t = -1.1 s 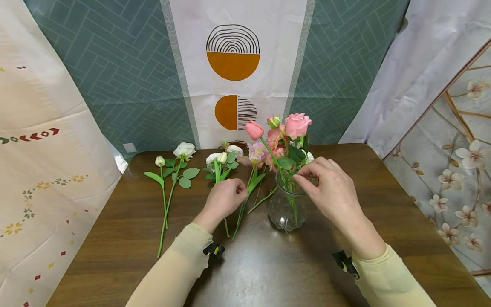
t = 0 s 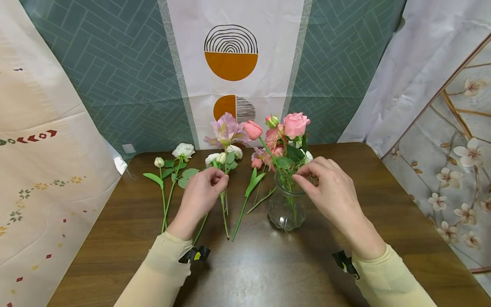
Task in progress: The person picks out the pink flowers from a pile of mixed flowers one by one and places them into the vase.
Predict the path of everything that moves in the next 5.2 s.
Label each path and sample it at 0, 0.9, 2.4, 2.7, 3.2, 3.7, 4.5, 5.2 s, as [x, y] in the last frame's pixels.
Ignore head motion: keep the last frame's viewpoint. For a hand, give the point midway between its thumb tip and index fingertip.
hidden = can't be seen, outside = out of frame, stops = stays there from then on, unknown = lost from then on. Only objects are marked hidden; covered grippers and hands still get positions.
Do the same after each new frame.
pink ruffled iris flower: [226, 143] [223, 122] [269, 131] [271, 134] [275, 136] [274, 137] [306, 123] [321, 116]
left hand: [224, 180] [224, 168] [259, 183] [261, 184] [264, 187] [266, 187] [261, 184] [271, 188]
right hand: [294, 178] [293, 175] [267, 169] [264, 170] [265, 170] [267, 170] [293, 156] [306, 147]

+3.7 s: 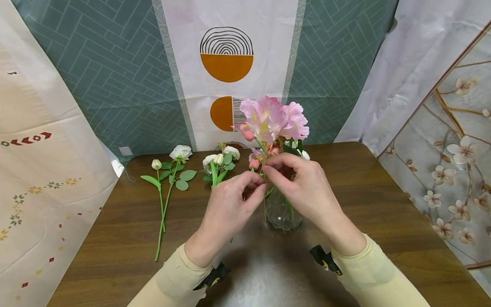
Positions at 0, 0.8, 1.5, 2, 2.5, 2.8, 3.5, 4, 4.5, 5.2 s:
pink ruffled iris flower: [269, 136] [301, 122] [315, 116] [319, 116] [316, 130] [312, 138] [312, 151] [306, 157] [307, 161] [308, 161]
left hand: [263, 187] [257, 184] [268, 188] [273, 190] [275, 191] stops
right hand: [263, 170] [288, 155] [301, 146] [304, 145] [302, 157] [301, 165] [300, 174] [299, 181] stops

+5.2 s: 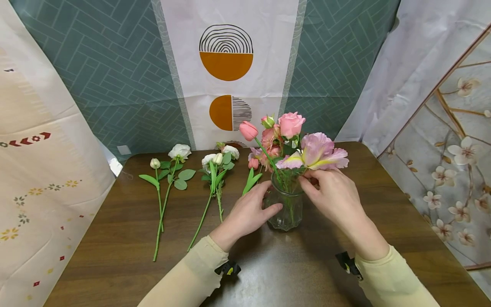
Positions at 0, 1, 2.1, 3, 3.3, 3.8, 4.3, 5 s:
left hand: [276, 193] [276, 193] [276, 194] [252, 186] [244, 189] [242, 196] stops
right hand: [301, 182] [300, 177] [308, 177] [305, 180] [299, 185] [288, 192] [282, 198] [278, 203]

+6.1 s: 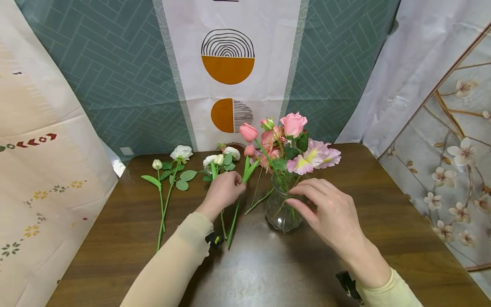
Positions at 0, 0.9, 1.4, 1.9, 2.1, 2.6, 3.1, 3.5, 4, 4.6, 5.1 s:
pink tulip with green leaves: [243, 185] [232, 175] [226, 170] [236, 167] [242, 167] [258, 170] [262, 170] [269, 170] [295, 158] [323, 147] [340, 134]
left hand: [238, 186] [231, 177] [225, 171] [235, 170] [241, 170] [255, 174] [260, 176] [259, 177] [254, 181] [269, 191] [276, 194]
right hand: [285, 198] [302, 189] [302, 189] [290, 190] [282, 191] [263, 194] [261, 197] [267, 193] [289, 184] [314, 170] [323, 162]

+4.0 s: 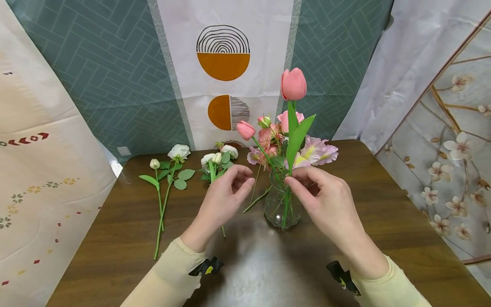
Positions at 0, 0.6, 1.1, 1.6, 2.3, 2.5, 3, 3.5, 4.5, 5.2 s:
pink tulip with green leaves: [292, 155] [320, 143] [338, 130] [347, 126] [333, 137] [324, 144] [306, 157] [293, 165] [276, 172] [274, 172]
left hand: [251, 179] [267, 189] [274, 192] [280, 191] stops
right hand: [286, 181] [311, 167] [320, 158] [326, 153] [316, 159] [311, 164] [300, 173] [291, 180] [283, 185] [283, 185]

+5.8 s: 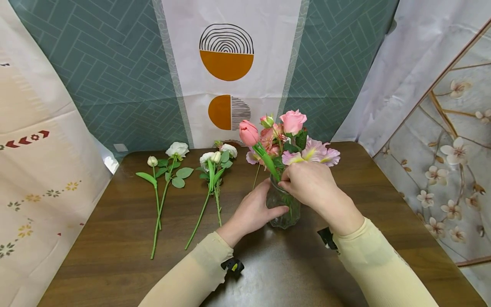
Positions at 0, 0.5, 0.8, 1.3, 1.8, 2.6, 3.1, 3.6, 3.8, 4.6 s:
left hand: [282, 191] [281, 191] [280, 191] [268, 192] [256, 180] [252, 171] [254, 170] [257, 173] [257, 173] [252, 174]
right hand: [280, 187] [282, 186] [284, 186] [288, 186] [297, 186] [302, 183] [297, 187] [286, 192] stops

